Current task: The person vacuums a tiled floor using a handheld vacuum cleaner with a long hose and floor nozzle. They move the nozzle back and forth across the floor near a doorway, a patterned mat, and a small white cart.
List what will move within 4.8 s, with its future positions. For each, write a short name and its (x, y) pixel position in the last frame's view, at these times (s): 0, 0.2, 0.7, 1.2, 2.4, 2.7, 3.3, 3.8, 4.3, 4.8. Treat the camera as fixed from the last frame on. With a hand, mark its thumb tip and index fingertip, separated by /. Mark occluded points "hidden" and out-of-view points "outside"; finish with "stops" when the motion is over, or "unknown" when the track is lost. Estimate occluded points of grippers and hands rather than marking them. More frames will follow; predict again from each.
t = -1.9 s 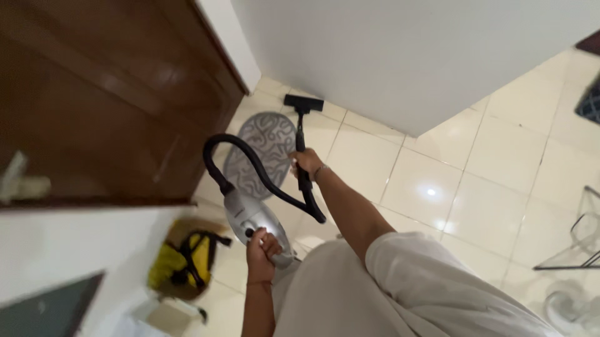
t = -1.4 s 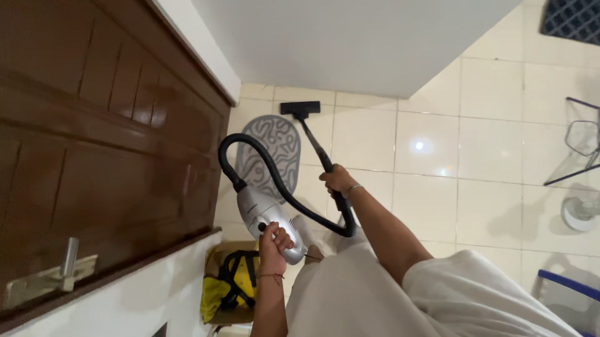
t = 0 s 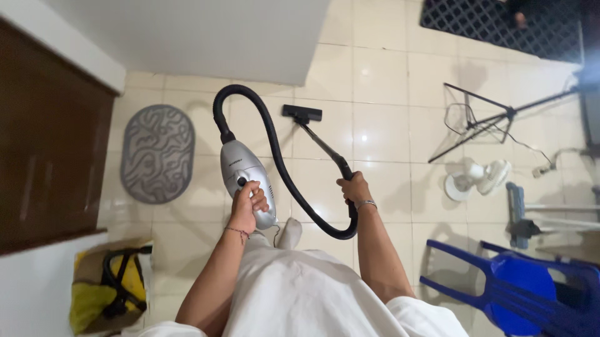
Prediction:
silver handheld vacuum cleaner: (245, 176) (258, 174) (268, 144) (276, 122) (315, 201) (301, 229) (243, 277) (208, 269) (177, 249) (160, 249)
black vacuum wand with floor nozzle: (323, 146) (346, 151) (344, 119) (345, 50) (373, 118) (328, 146) (246, 138) (242, 145) (249, 140) (244, 125)
left hand: (257, 183)/(252, 195) (268, 178)/(264, 189) (274, 147)/(268, 157) (286, 129)/(285, 138) (322, 201)/(325, 213) (308, 229)/(312, 238) (252, 277)/(259, 285) (215, 270)/(222, 281) (185, 251)/(189, 262) (169, 251)/(170, 263)
right hand: (338, 182)/(348, 183) (352, 184)/(360, 183) (354, 157)/(358, 157) (352, 86)/(357, 84) (392, 144)/(393, 142) (352, 169)/(354, 166) (257, 166)/(262, 165) (250, 169)/(256, 168) (248, 159)/(254, 164) (241, 148)/(253, 146)

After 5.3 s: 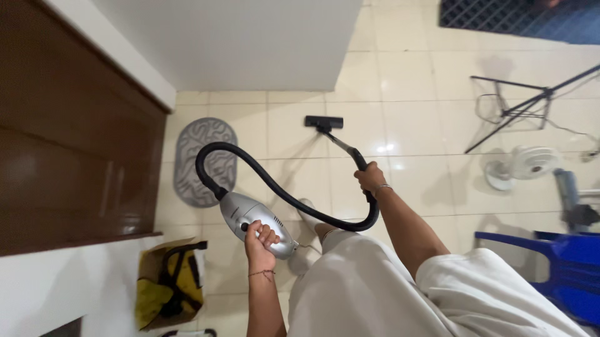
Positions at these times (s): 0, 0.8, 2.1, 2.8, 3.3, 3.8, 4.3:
silver handheld vacuum cleaner: (253, 219) (325, 173) (384, 126) (418, 106) (416, 89) (422, 117) (398, 200)
black vacuum wand with floor nozzle: (347, 148) (402, 102) (405, 46) (421, 66) (408, 14) (434, 59) (425, 117)
left hand: (259, 221)/(259, 232) (332, 178)/(332, 188) (391, 129)/(393, 138) (426, 110)/(429, 119) (426, 93)/(429, 101) (430, 122)/(432, 132) (403, 202)/(408, 213)
right hand: (355, 173)/(365, 172) (404, 137)/(412, 141) (423, 79)/(427, 77) (465, 109)/(468, 113) (433, 52)/(437, 58) (463, 96)/(469, 102) (466, 145)/(476, 147)

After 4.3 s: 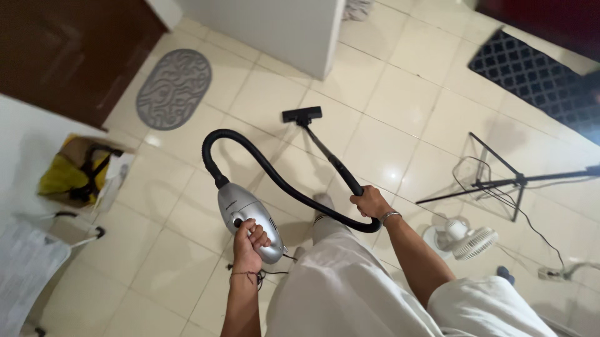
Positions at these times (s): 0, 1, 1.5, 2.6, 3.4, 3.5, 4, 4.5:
silver handheld vacuum cleaner: (247, 216) (129, 229) (73, 213) (81, 156) (155, 151) (175, 146) (245, 133) (286, 109)
black vacuum wand with floor nozzle: (329, 155) (200, 105) (193, 132) (208, 101) (290, 156) (310, 155) (339, 130) (356, 73)
left hand: (252, 221)/(250, 232) (138, 234)/(138, 248) (84, 221)/(81, 233) (86, 165)/(82, 176) (156, 164)/(149, 170) (175, 159)/(168, 166) (244, 143)/(236, 150) (288, 123)/(281, 130)
right hand: (352, 199)/(359, 206) (217, 141)/(223, 147) (204, 163)/(209, 170) (212, 136)/(218, 146) (279, 191)/(279, 199) (298, 191)/(296, 198) (333, 172)/(333, 178) (353, 114)/(354, 120)

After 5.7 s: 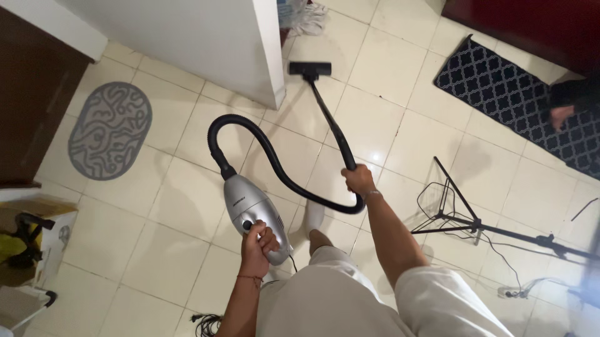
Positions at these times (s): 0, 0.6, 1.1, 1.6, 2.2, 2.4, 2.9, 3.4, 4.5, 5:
silver handheld vacuum cleaner: (253, 212) (186, 280) (139, 312) outside (3, 313) (18, 299) outside outside (20, 332) (61, 321)
black vacuum wand with floor nozzle: (331, 121) (275, 208) (195, 201) (150, 189) (142, 227) (144, 217) (129, 162) (120, 233) (154, 197) (195, 234)
left hand: (263, 224)/(260, 234) (196, 289)/(194, 300) (150, 321)/(150, 333) outside (18, 320)/(18, 332) (30, 307)/(29, 318) (11, 292)/(6, 309) outside outside (70, 335)/outside
right hand: (343, 171)/(347, 178) (294, 250)/(299, 257) (225, 239)/(234, 243) (180, 221)/(187, 225) (168, 268)/(177, 273) (165, 250)/(173, 251) (153, 201)/(162, 207) (136, 268)/(145, 276) (171, 229)/(181, 233) (209, 276)/(219, 280)

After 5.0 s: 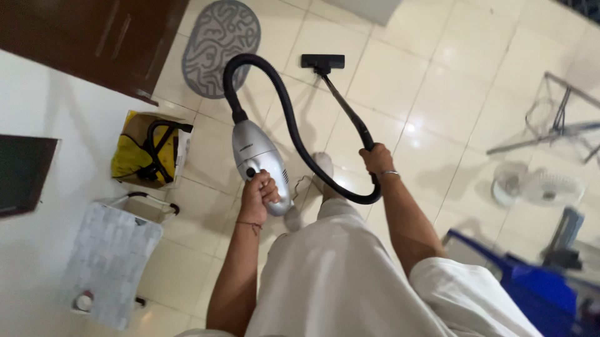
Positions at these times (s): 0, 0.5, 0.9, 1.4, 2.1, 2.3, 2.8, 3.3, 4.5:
silver handheld vacuum cleaner: (259, 161) (265, 160) (270, 140) (327, 104) (338, 54) (358, 46) (369, 56) (352, 82) (216, 91)
black vacuum wand with floor nozzle: (347, 109) (359, 117) (355, 80) (407, 90) (447, 40) (456, 3) outside (450, 54) outside
left hand: (267, 175)/(260, 186) (273, 171)/(268, 181) (281, 152)/(275, 164) (335, 118)/(328, 127) (346, 65)/(337, 74) (364, 59)/(358, 69) (377, 71)/(372, 82) (358, 96)/(352, 105) (227, 97)/(227, 111)
right hand: (361, 150)/(367, 157) (371, 155)/(377, 162) (364, 123)/(371, 127) (419, 127)/(425, 134) (445, 72)/(446, 81) (453, 40)/(456, 49) (455, 29)/(458, 36) (452, 96)/(454, 104) (266, 28)/(272, 36)

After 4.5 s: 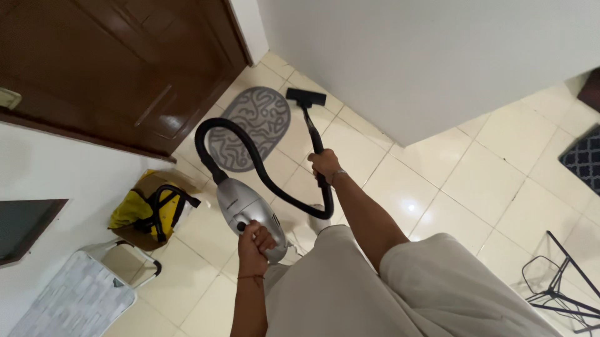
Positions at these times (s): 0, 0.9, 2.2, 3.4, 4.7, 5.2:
silver handheld vacuum cleaner: (248, 214) (191, 199) (311, 211) (384, 188) (333, 237) (278, 228)
black vacuum wand with floor nozzle: (312, 130) (291, 132) (428, 212) (473, 159) (438, 216) (353, 159)
left hand: (257, 223)/(252, 236) (197, 213)/(188, 223) (313, 222)/(305, 229) (384, 196)/(376, 203) (335, 245)/(329, 255) (283, 233)/(278, 245)
right hand: (308, 156)/(312, 163) (280, 161)/(281, 165) (409, 238)/(409, 242) (470, 195)/(473, 192) (442, 256)/(443, 257) (354, 189)/(359, 190)

